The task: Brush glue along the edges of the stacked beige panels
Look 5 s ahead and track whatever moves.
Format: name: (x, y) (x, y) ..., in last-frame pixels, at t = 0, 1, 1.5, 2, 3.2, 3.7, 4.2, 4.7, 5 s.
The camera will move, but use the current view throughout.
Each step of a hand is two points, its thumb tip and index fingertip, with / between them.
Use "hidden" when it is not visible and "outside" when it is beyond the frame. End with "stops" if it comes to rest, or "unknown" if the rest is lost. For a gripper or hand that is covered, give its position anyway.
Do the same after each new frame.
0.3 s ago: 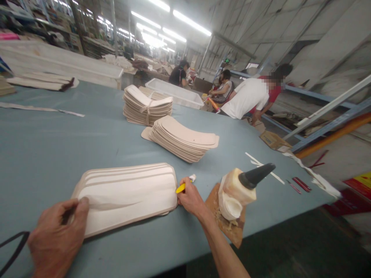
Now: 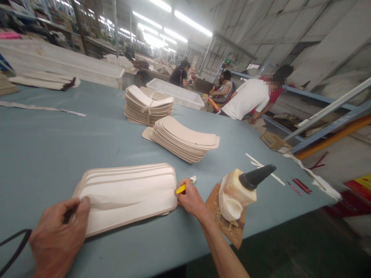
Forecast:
white lining strip: (130, 192) (131, 192) (131, 192) (130, 191) (127, 195) (125, 194) stops
left hand: (85, 200)/(80, 203) (86, 201)/(81, 204) (86, 200)/(82, 204) (86, 201)/(81, 204) (78, 203)/(76, 207) (66, 204)/(67, 209) (67, 200)/(71, 211) (71, 206)/(67, 216) (71, 207)/(68, 216)
right hand: (176, 192)/(180, 187) (176, 191)/(180, 187) (177, 187)/(179, 185) (173, 192)/(181, 186) (169, 186)/(172, 187) (166, 187)/(171, 186) stops

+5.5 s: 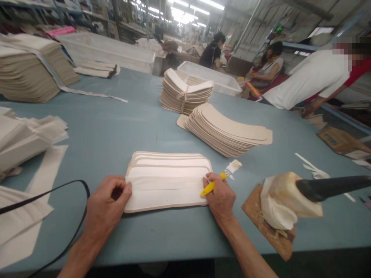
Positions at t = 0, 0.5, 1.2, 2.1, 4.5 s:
yellow-handled glue brush: (221, 178) (223, 177) (223, 179) (222, 178) (228, 185)
left hand: (130, 184)/(126, 190) (136, 169)/(131, 179) (131, 177)/(123, 187) (129, 184)/(125, 192) (128, 188)/(117, 179)
right hand: (207, 177)/(208, 177) (207, 177)/(209, 178) (208, 177)/(210, 178) (206, 178)/(209, 179) (215, 185)/(214, 182)

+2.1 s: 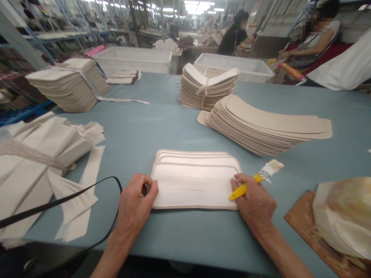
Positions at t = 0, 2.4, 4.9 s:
yellow-handled glue brush: (256, 180) (264, 188) (262, 186)
left hand: (155, 182)/(152, 189) (154, 186)/(144, 176) unknown
right hand: (235, 178)/(238, 179) (245, 187)/(244, 183) (250, 190)/(249, 182)

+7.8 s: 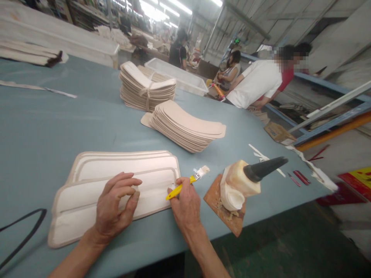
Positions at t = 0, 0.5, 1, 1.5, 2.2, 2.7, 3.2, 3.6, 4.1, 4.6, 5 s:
yellow-handled glue brush: (188, 183) (185, 184) (188, 185) (186, 179) (188, 179) (197, 190) (190, 187) (189, 184) (189, 183) (186, 184) (186, 187)
left hand: (135, 191)/(136, 194) (134, 190)/(135, 193) (131, 188)/(131, 190) (131, 187)/(131, 189) (127, 185)/(127, 189) (125, 184)/(123, 186) (127, 184)/(124, 186) (125, 183)/(124, 185) (124, 184)/(123, 186) stops
right hand: (173, 190)/(176, 183) (168, 191)/(176, 183) (180, 195)/(178, 186) (179, 187)/(178, 180) (183, 185)/(181, 181) (181, 190)/(186, 188) (173, 189)/(181, 187) (173, 187)/(181, 184) (177, 185)/(181, 184) (172, 183)/(178, 185) (174, 184)/(179, 189)

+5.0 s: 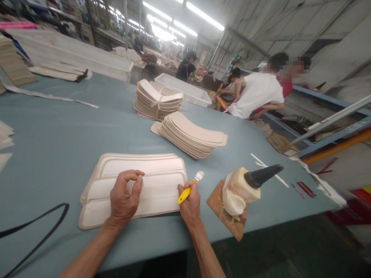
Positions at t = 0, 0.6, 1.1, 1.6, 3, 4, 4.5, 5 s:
white lining strip: (150, 196) (144, 194) (139, 199) (138, 195) (138, 208) (136, 210) (135, 209) (133, 212)
left hand: (139, 178)/(138, 180) (102, 184)/(100, 188) (83, 196)/(81, 204) (71, 184)/(69, 194) (179, 236)/(169, 196) (86, 213)/(72, 204) (94, 202)/(85, 214) (80, 206)/(78, 212)

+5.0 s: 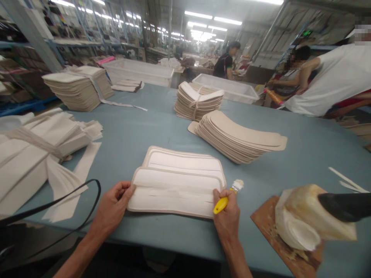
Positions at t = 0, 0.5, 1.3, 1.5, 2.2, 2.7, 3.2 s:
yellow-handled glue brush: (228, 197) (232, 241) (206, 262) (197, 253) (194, 248) (197, 247) (201, 254)
beige panel with white lining: (175, 192) (165, 231) (156, 228) (156, 228) (156, 228) (156, 228) (160, 231)
white lining strip: (173, 201) (163, 242) (154, 238) (154, 238) (154, 238) (154, 238) (157, 242)
left hand: (137, 184)/(135, 189) (113, 226)/(110, 218) (190, 265)/(187, 223) (185, 257)/(188, 226) (169, 275)/(167, 225) (154, 270)/(148, 215) (129, 245)/(125, 215)
right hand: (216, 191)/(220, 198) (215, 228)/(221, 242) (188, 253)/(191, 264) (181, 249)/(185, 253) (177, 247)/(183, 245) (179, 247)/(185, 245) (183, 250)/(187, 250)

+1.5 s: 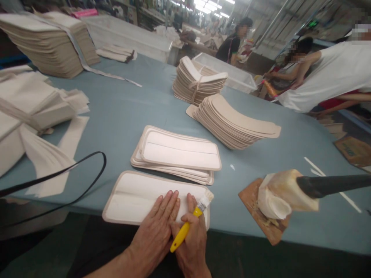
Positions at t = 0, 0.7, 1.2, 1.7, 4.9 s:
yellow-handled glue brush: (191, 222) (188, 218) (191, 218) (193, 223) (229, 188)
beige panel with white lining: (157, 201) (157, 201) (157, 201) (159, 204) (125, 101)
white lining strip: (155, 209) (155, 209) (155, 209) (156, 213) (126, 105)
left hand: (180, 226)/(183, 201) (164, 240)/(163, 200) (150, 237)/(144, 192) (125, 218)/(119, 191) (142, 136)/(135, 125)
right hand: (176, 219)/(180, 223) (172, 218)/(177, 217) (174, 218)/(179, 216) (177, 220)/(181, 220) (211, 182)/(216, 179)

